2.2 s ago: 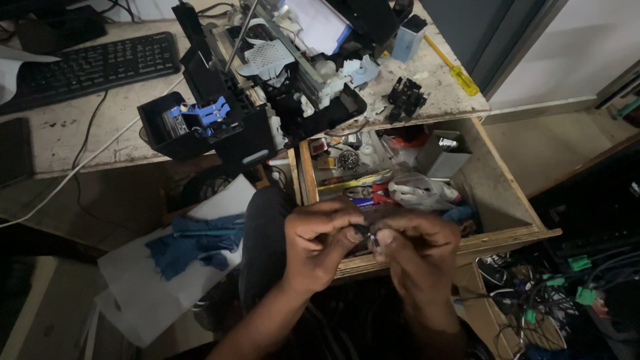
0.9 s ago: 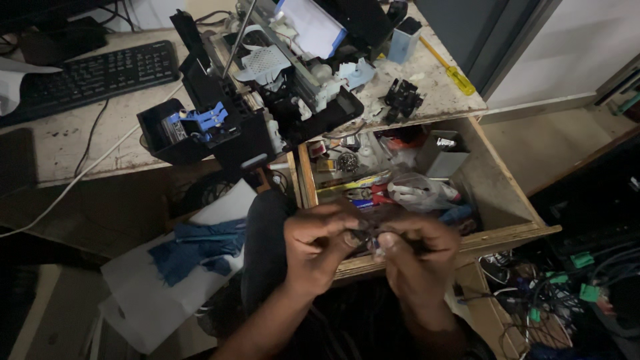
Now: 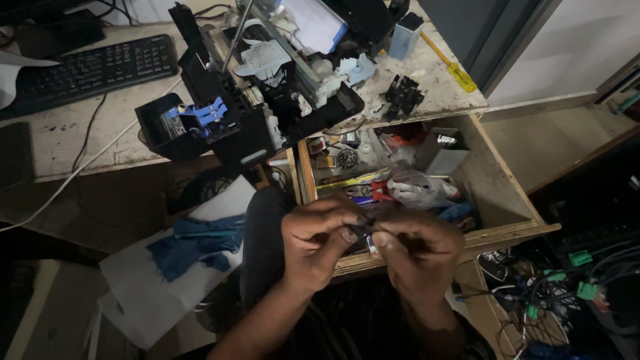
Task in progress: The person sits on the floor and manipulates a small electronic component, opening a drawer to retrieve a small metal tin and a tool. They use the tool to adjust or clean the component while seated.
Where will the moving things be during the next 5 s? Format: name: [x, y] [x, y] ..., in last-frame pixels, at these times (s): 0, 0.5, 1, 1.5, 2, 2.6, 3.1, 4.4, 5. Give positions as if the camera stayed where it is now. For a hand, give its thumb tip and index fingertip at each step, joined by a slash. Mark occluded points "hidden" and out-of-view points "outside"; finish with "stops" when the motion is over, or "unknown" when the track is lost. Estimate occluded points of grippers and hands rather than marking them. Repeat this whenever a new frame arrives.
small black plastic component: [358, 231] [362, 230] [364, 227] [364, 226] [362, 224] [361, 221] [353, 213] [335, 182] [339, 199]
small thin metal blade tool: [371, 243] [374, 244] [375, 236] [376, 235] [375, 233] [372, 235] [364, 227] [354, 142] [357, 201]
left hand: [356, 229]/[362, 219] [361, 228]/[366, 219] [362, 228]/[367, 217] [362, 226]/[367, 214] [359, 225]/[365, 214] [358, 221]/[361, 209] [349, 214]/[355, 202] [336, 187]/[328, 175] [340, 200]/[334, 191]
right hand: [379, 231]/[381, 222] [384, 234]/[381, 222] [388, 226]/[380, 219] [388, 222]/[382, 218] [385, 221]/[382, 214] [381, 226]/[382, 214] [375, 220]/[372, 212] [370, 144]/[364, 129] [353, 204]/[364, 188]

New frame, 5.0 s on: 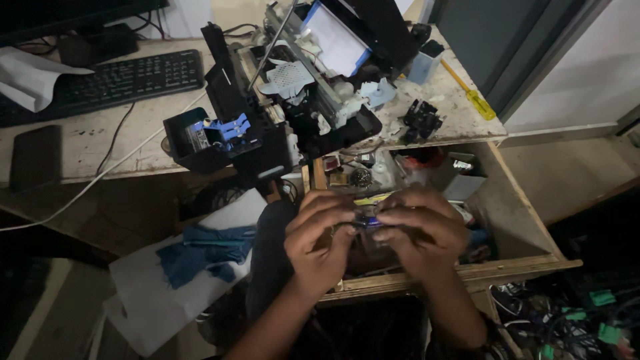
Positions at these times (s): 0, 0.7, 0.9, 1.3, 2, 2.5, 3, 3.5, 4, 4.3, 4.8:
small black plastic component: [359, 222] [362, 237] [362, 240] [362, 239] [350, 227] [355, 230] [364, 241] [361, 238] stops
small thin metal blade tool: [376, 224] [372, 235] [371, 238] [372, 236] [373, 232] [374, 239] [376, 247] [370, 247] [370, 247] [368, 246] [365, 245]
left hand: [360, 222]/[355, 213] [357, 233]/[355, 227] [359, 237]/[356, 232] [362, 239]/[360, 225] [351, 232]/[355, 218] [354, 238]/[354, 222] [364, 250]/[361, 231] [364, 243]/[356, 227] [362, 243]/[356, 229] [362, 244]/[354, 229] [361, 243]/[351, 231]
right hand: [372, 227]/[383, 213] [376, 235]/[378, 224] [381, 234]/[375, 230] [380, 237]/[380, 234] [381, 232]/[383, 229] [390, 233]/[399, 228] [381, 246]/[389, 245] [364, 254]/[368, 257] [369, 246]/[379, 245] [371, 244]/[381, 238] [372, 244]/[374, 238]

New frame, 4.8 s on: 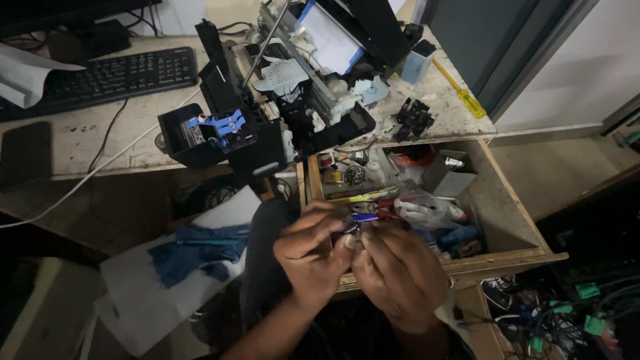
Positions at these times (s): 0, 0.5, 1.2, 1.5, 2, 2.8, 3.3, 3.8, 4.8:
right hand: [365, 237]/[368, 230] [366, 242]/[371, 235] [372, 238]/[376, 232] [368, 242]/[373, 234] [375, 240]/[378, 233] [367, 244]/[363, 255] [360, 245]/[368, 233] [365, 247]/[374, 237] [369, 241]/[374, 231]

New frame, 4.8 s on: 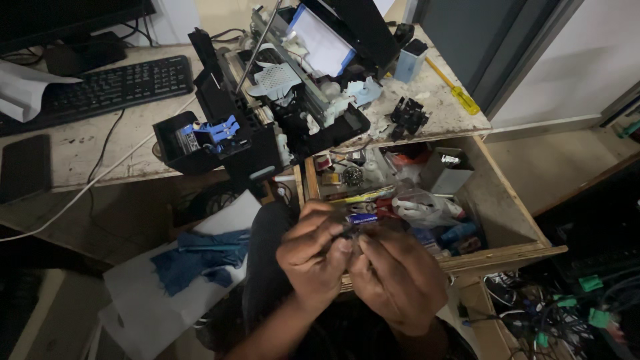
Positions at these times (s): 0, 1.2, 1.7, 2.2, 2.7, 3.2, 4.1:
right hand: [362, 240]/[367, 231] [360, 238]/[363, 233] [358, 242]/[369, 232] [360, 243]/[364, 248] [357, 244]/[366, 233] [367, 234]/[366, 228] [362, 246]/[370, 243]

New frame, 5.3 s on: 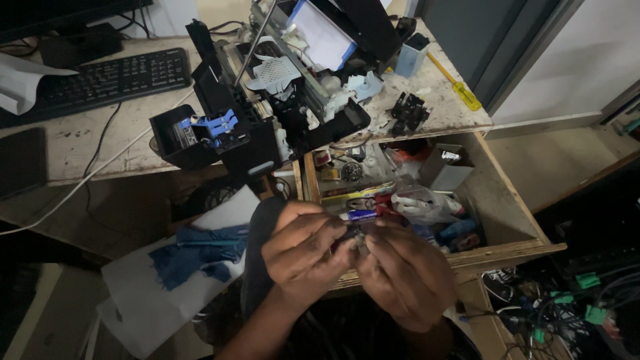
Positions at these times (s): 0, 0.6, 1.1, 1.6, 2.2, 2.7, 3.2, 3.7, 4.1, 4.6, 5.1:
small black plastic component: [353, 233] [354, 236] [351, 240] [350, 238] [348, 234] [348, 233] [350, 233] [351, 235] [354, 239] [354, 239] [351, 211]
small thin metal blade tool: [362, 244] [363, 247] [362, 250] [359, 247] [357, 243] [356, 244] [358, 245] [359, 246] [362, 248] [360, 250] [357, 219]
left hand: [358, 241]/[342, 225] [357, 245]/[344, 230] [355, 245]/[344, 234] [355, 243]/[342, 233] [347, 238]/[343, 225] [349, 238]/[344, 224] [350, 241]/[344, 223] [353, 241]/[344, 225] [356, 245]/[349, 230] [356, 243]/[349, 227] [349, 213]/[344, 200]
right hand: [362, 242]/[372, 230] [360, 242]/[367, 233] [366, 244]/[368, 241] [363, 244]/[369, 231] [363, 241]/[367, 231] [360, 248]/[367, 238] [363, 246]/[371, 236] [366, 237]/[369, 230] [364, 244]/[368, 247] [363, 247]/[372, 238] [362, 221]/[363, 212]

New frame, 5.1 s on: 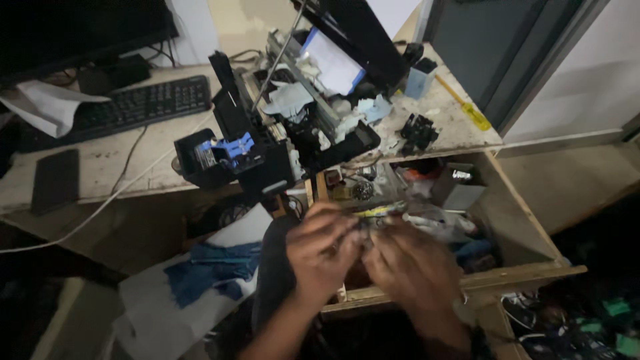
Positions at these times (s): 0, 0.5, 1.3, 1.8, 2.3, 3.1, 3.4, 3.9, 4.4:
small black plastic component: [362, 228] [354, 158] [349, 167] [350, 168] [348, 170] [345, 169] [344, 170] [344, 171] [349, 176]
small thin metal blade tool: [368, 236] [361, 160] [355, 169] [356, 170] [353, 171] [351, 174] [350, 174] [350, 175] [358, 161]
left hand: [360, 230]/[355, 217] [350, 162]/[349, 153] [343, 175]/[350, 174] [344, 174]/[351, 179] [344, 173]/[348, 183] [342, 175]/[346, 183] [342, 176]/[345, 182] [343, 177]/[344, 181] [352, 182]/[353, 189]
right hand: [372, 237]/[374, 229] [365, 156]/[367, 151] [362, 171]/[362, 163] [360, 171]/[362, 165] [358, 172]/[358, 163] [356, 178]/[356, 165] [351, 182]/[354, 169] [352, 181]/[355, 174] [368, 158]/[374, 139]

